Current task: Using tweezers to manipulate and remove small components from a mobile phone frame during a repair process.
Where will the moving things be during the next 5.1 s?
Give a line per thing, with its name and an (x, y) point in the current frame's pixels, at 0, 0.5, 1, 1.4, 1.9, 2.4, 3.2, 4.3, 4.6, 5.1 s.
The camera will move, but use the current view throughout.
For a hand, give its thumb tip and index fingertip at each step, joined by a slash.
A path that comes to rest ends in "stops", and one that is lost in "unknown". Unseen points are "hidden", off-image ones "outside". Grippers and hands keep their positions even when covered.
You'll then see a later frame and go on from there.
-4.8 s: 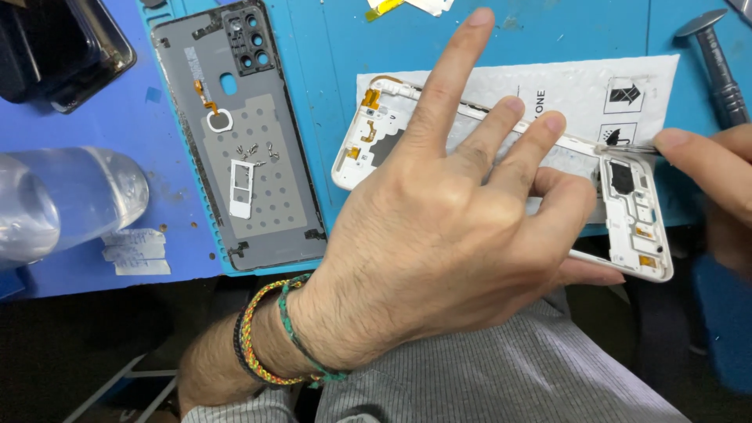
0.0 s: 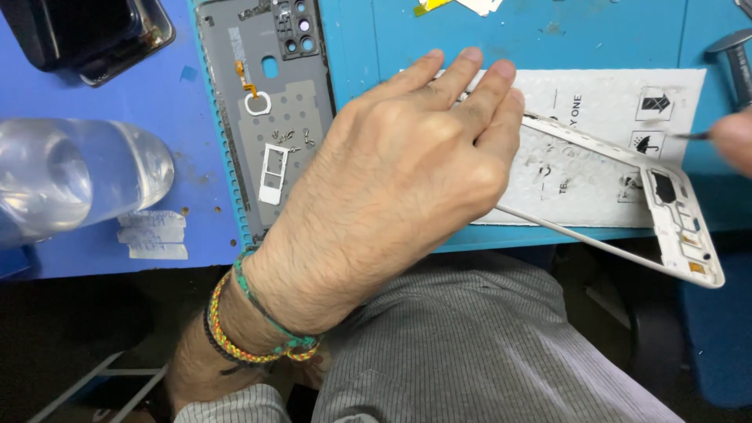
curved metal tweezers: (698, 136) (627, 136) (629, 140) (631, 143) (630, 140) (640, 139) (604, 132) (601, 121) (603, 137) (613, 131)
right hand: (665, 142)/(665, 140) (651, 139)/(649, 121) unknown

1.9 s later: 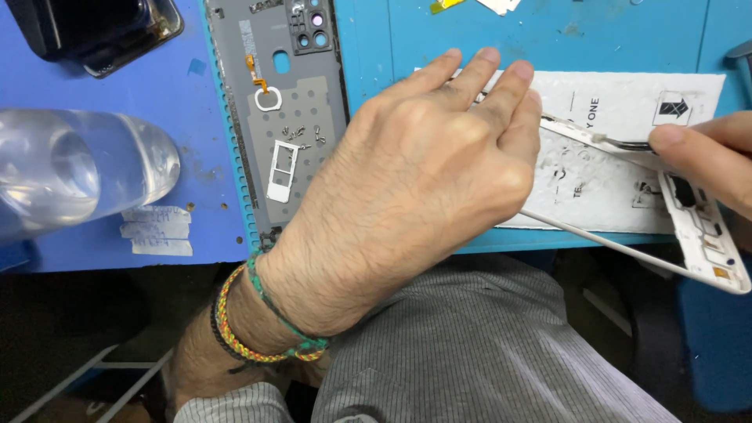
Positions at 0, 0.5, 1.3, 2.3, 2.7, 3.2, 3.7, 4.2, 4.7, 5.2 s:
white phone frame: (582, 184) (583, 186) (582, 187) (582, 188) (581, 190) (587, 193) (602, 202) (591, 204) (580, 207) (576, 208)
curved metal tweezers: (638, 146) (648, 144) (613, 137) (610, 126) (612, 142) (623, 136) (642, 138) (619, 122) (635, 150) (636, 150)
left hand: (498, 132)/(520, 93) (499, 129)/(521, 95) (503, 132)/(522, 92) (499, 133)/(523, 95) (500, 132)/(518, 97) (501, 139)/(520, 96) (513, 129)/(527, 165) (503, 133)/(500, 177) (517, 148)/(511, 169) (506, 139)/(500, 179)
right hand: (659, 133)/(660, 142) (664, 134)/(664, 144) (633, 130)/(631, 139) (620, 119)/(619, 133) (629, 135)/(638, 134) (655, 176)/(640, 108) (693, 162)/(663, 115) (694, 167)/(640, 94) (708, 150)/(655, 118) (711, 143)/(651, 114)

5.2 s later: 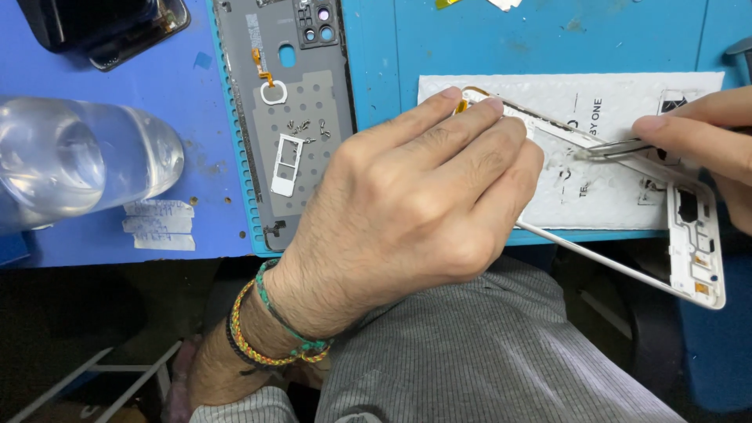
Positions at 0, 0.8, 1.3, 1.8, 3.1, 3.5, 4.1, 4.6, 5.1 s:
white phone frame: (576, 197) (628, 184) (617, 193) (611, 200) (599, 195) (599, 195) (599, 195) (600, 199) (578, 200)
curved metal tweezers: (632, 148) hidden hidden hidden (694, 137) (684, 133) (678, 104) (645, 125) (624, 131)
left hand: (507, 129)/(500, 170) (596, 123)/(576, 186) (598, 105)/(610, 115) (653, 143)/(597, 142) (653, 165)/(679, 139) (655, 160)/(673, 146) (593, 212)/(594, 79) (556, 265)/(530, 126) (555, 265)/(483, 148)

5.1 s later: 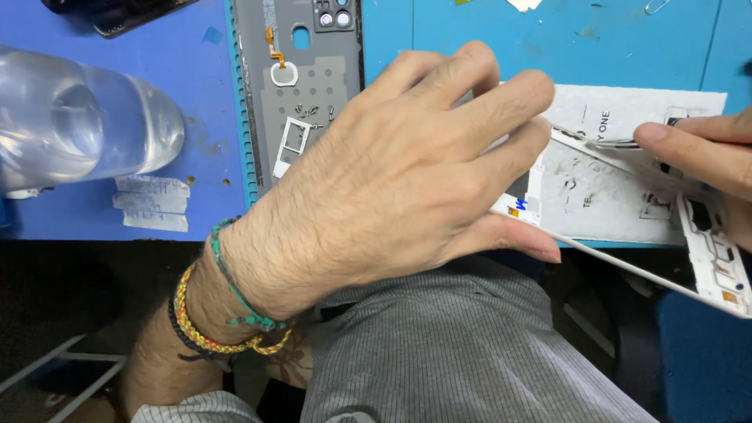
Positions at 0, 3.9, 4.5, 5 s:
white phone frame: (593, 200) (620, 219) (613, 216) (600, 209)
curved metal tweezers: (626, 145) (636, 148) (613, 140) (590, 125)
left hand: (565, 265)/(501, 142) (565, 241)/(578, 210) (565, 237)/(543, 247) (557, 223)/(531, 250)
right hand: (705, 177)/(657, 141) (678, 139)/(673, 115) (669, 184)/(642, 128) (655, 173)/(610, 126)

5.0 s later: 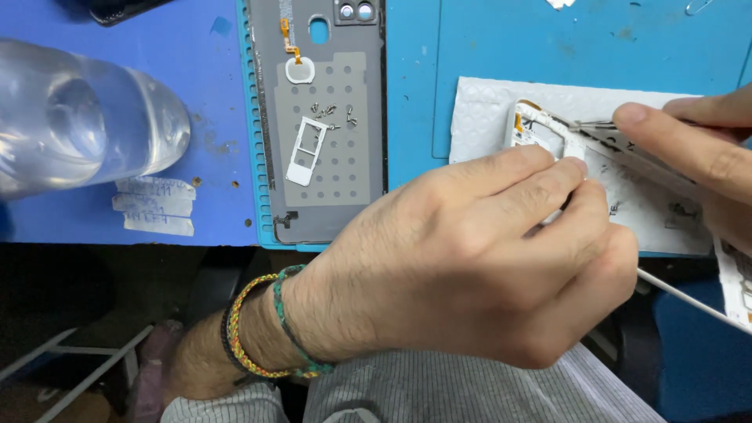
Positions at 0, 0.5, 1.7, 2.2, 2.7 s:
white phone frame: (640, 221) (641, 221) (617, 217) (598, 215) (598, 214)
curved metal tweezers: (607, 125) (633, 132) (650, 95) (619, 124) (609, 111)
left hand: (599, 236)/(562, 260) (591, 239)/(558, 256) (577, 230)/(538, 256) (536, 248)/(535, 238) (535, 245)/(530, 246)
right hand: (673, 176)/(630, 127) (725, 150)/(643, 106) (725, 123)/(684, 78) (697, 170)/(645, 113) (674, 172)/(633, 93)

